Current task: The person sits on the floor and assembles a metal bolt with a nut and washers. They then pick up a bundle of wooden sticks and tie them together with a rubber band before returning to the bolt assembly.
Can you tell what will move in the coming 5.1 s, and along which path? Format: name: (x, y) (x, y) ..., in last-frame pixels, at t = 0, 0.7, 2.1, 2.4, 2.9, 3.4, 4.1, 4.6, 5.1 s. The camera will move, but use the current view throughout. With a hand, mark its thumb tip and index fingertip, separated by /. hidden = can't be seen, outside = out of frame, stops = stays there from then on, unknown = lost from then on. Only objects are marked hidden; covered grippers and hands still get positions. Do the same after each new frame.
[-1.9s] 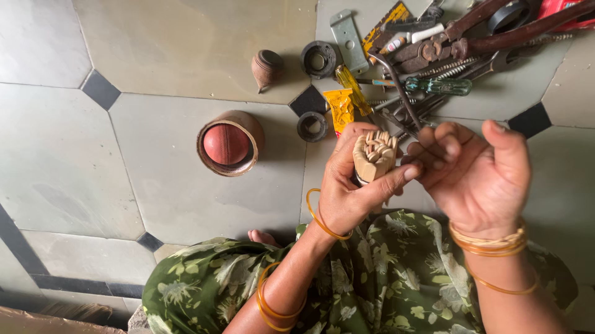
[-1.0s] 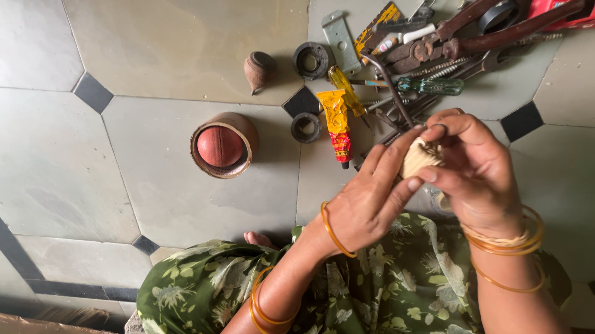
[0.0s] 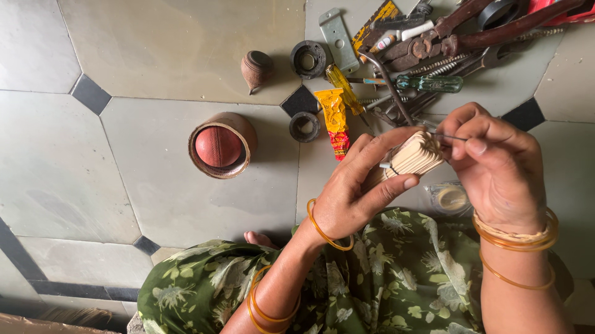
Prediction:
bundle of wooden sticks: (407, 159) (399, 143) (378, 182) (388, 173) (409, 157) (411, 176) (386, 193) stops
black rubber band: (449, 137) (433, 148) (407, 182) (428, 142) (427, 129) (420, 152) (408, 155) (415, 156) (409, 156)
left hand: (412, 186)/(411, 134) (405, 171)/(392, 118) (405, 199)/(395, 167) (406, 188)/(384, 152) (407, 175)/(402, 126) (407, 187)/(408, 154) (395, 177)/(391, 155) (389, 172)/(387, 151) (396, 176)/(386, 163)
right hand: (478, 145)/(464, 159) (428, 167)/(435, 136) (520, 149)/(488, 188) (500, 145)/(445, 143) (412, 169)/(416, 137) (427, 195)/(417, 166) (426, 165)/(422, 157) (434, 185)/(425, 160) (439, 175)/(446, 173)

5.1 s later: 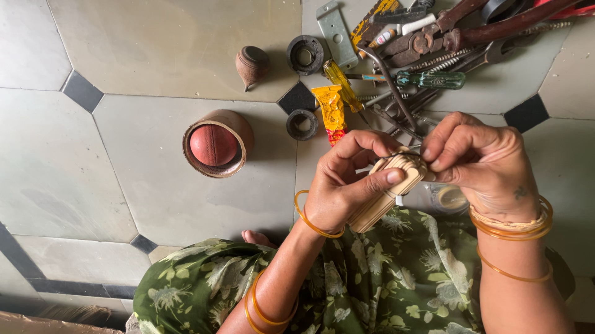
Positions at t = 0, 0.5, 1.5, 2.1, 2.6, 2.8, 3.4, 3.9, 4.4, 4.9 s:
bundle of wooden sticks: (386, 192) (378, 151) (380, 165) (400, 152) (420, 198) (419, 199) (380, 199) (426, 195) (410, 194) (440, 182)
black rubber band: (409, 154) (363, 143) (354, 150) (371, 183) (388, 156) (393, 149) hidden hidden hidden hidden
left hand: (396, 175)/(386, 161) (378, 159)/(357, 148) (336, 132)/(341, 126) (356, 154)/(342, 136) (350, 144)/(368, 155) (356, 147)/(374, 150) (362, 150)/(367, 162) (390, 174)/(380, 162) (406, 217)/(381, 205) (381, 173)/(379, 172)
right hand: (440, 173)/(447, 171) (359, 182)/(368, 137) (362, 180)/(379, 142) (388, 152)/(405, 124) (387, 207)/(413, 163) (388, 211)/(401, 163) (372, 200)/(381, 157) (391, 191)/(396, 171) (396, 211)/(395, 191) (400, 207)/(406, 181)

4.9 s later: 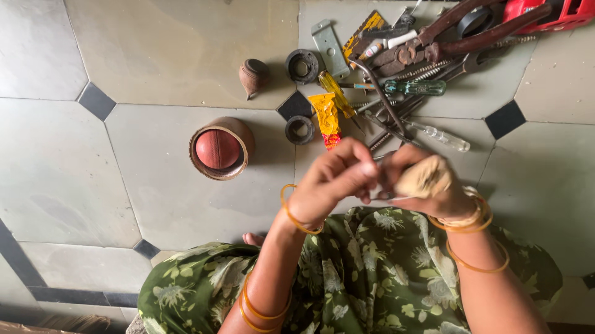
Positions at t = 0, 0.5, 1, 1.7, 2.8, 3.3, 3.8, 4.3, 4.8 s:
bundle of wooden sticks: (423, 178) (411, 181) (427, 167) (407, 177) (271, 121) (263, 115) (254, 143) stops
black rubber band: hidden (368, 172) (398, 180) (390, 149) hidden hidden (252, 134) stops
wooden spinning top: (253, 76) (253, 76) (253, 76) (253, 76) (253, 76) (226, 78) (218, 87) stops
bent metal rod: (383, 96) (383, 96) (383, 96) (383, 96) (383, 96) (377, 115) (478, 87) (472, 89) hidden
left hand: (369, 169)/(368, 169) (338, 151)/(335, 161) (384, 200)/(382, 193) (371, 172)/(379, 149) (289, 127)/(254, 104) (274, 153)/(280, 115) (377, 191)/(384, 164) (365, 174)/(374, 140) (364, 161)/(369, 124)
right hand: (389, 203)/(393, 179) (393, 207)/(391, 162) (406, 184)/(415, 152) (385, 188)/(401, 165) (450, 116)/(439, 106) (387, 140)/(401, 126) (504, 119)/(511, 113) (479, 131)/(469, 113) (462, 87)/(494, 42)

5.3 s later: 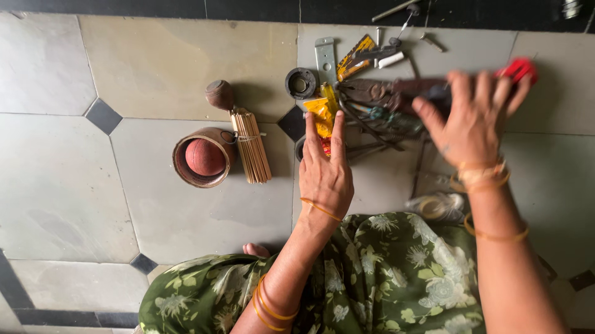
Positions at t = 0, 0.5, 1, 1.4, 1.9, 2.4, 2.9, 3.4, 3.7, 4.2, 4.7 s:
bolt with nuts and washers: (571, 7) (571, 7) (571, 7) (571, 7) (571, 7) (456, 108) (465, 120) (420, 152) (375, 155) (377, 151) (382, 157)
rusty pliers: (395, 95) (378, 104) stops
red toy car: (516, 74) (477, 128) (477, 128) (477, 128) (477, 128) (471, 128) (454, 107) (477, 95) stops
green-handled screwdriver: (381, 118) (364, 130) (346, 124) (341, 135) (351, 132) (352, 121) (351, 108) (352, 120) stops
black tape roll: (437, 97) (413, 148) (413, 148) (413, 148) (413, 148) (413, 148) (413, 148) hidden hidden hidden hidden
grey metal plate: (326, 63) (326, 48) stops
yellow and black packet: (357, 58) (357, 58) (357, 58) (357, 58) (349, 67) (343, 58) stops
orange and white battery: (358, 62) (358, 62) (358, 62) (358, 62) (356, 58) (363, 40) stops
grey razor-like tool: (374, 54) (374, 54) (374, 54) (374, 54) (372, 70) (380, 53) stops
left hand: (335, 161)/(336, 113) (339, 161)/(344, 124) (356, 180)/(369, 148) (365, 171)/(356, 159) (360, 168)/(359, 150) (371, 160)/(371, 146) (375, 151)/(377, 135) (380, 161)/(378, 150) (368, 155)/(371, 128) (366, 161)/(363, 148) (366, 162)/(364, 157)
right hand: (424, 109)/(453, 92) (523, 28)/(518, 28) outside (452, 43)/(435, 31) (422, 105)/(407, 96) (450, 113)/(469, 101) (459, 118)/(482, 107) (397, 140)/(403, 128) (381, 174)/(376, 133) (400, 151)/(391, 143) (397, 169)/(398, 161)

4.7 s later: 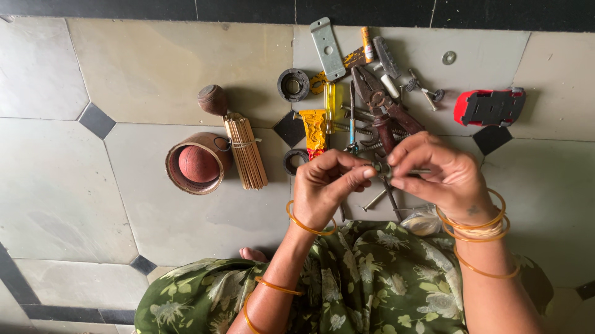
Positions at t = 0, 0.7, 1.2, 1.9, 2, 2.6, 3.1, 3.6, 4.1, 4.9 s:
bolt with nuts and washers: (386, 170) (393, 162) (390, 161) (401, 165) (402, 159) (397, 162) (393, 158) (390, 156) (386, 159) (384, 158)
left hand: (369, 173)/(367, 167) (367, 173)/(366, 159) (362, 169)/(362, 156) (367, 174)/(367, 160) (366, 174)/(366, 160) (366, 172)/(366, 158) (361, 168)/(361, 156) stops
right hand: (402, 181)/(403, 172) (397, 165)/(394, 156) (399, 169)/(395, 163) (403, 174)/(401, 166) (404, 174)/(397, 159) (404, 171)/(403, 163) (405, 169)/(403, 156) (406, 160)/(402, 155) (400, 158)/(391, 152) (396, 161)/(388, 154)

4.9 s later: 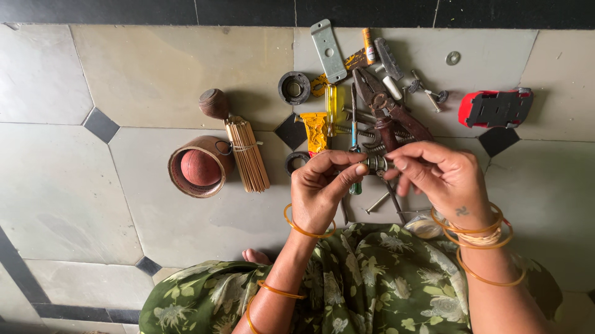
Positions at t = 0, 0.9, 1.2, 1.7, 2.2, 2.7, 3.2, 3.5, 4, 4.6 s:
left hand: (359, 170)/(359, 158) (360, 171)/(359, 160) (362, 171)/(361, 160) (363, 171)/(362, 159) (359, 169)/(358, 157) (358, 169)/(357, 156) (357, 169)/(354, 157) (355, 168)/(353, 154) (359, 170)/(359, 152) (347, 163)/(349, 155)
right hand: (398, 162)/(390, 155) (402, 169)/(398, 159) (412, 162)/(399, 149) (403, 165)/(399, 157) (421, 162)/(413, 144) (405, 156)/(395, 146) (399, 164)/(395, 152) (396, 156)/(387, 148) (408, 162)/(405, 149) (410, 168)/(404, 162)

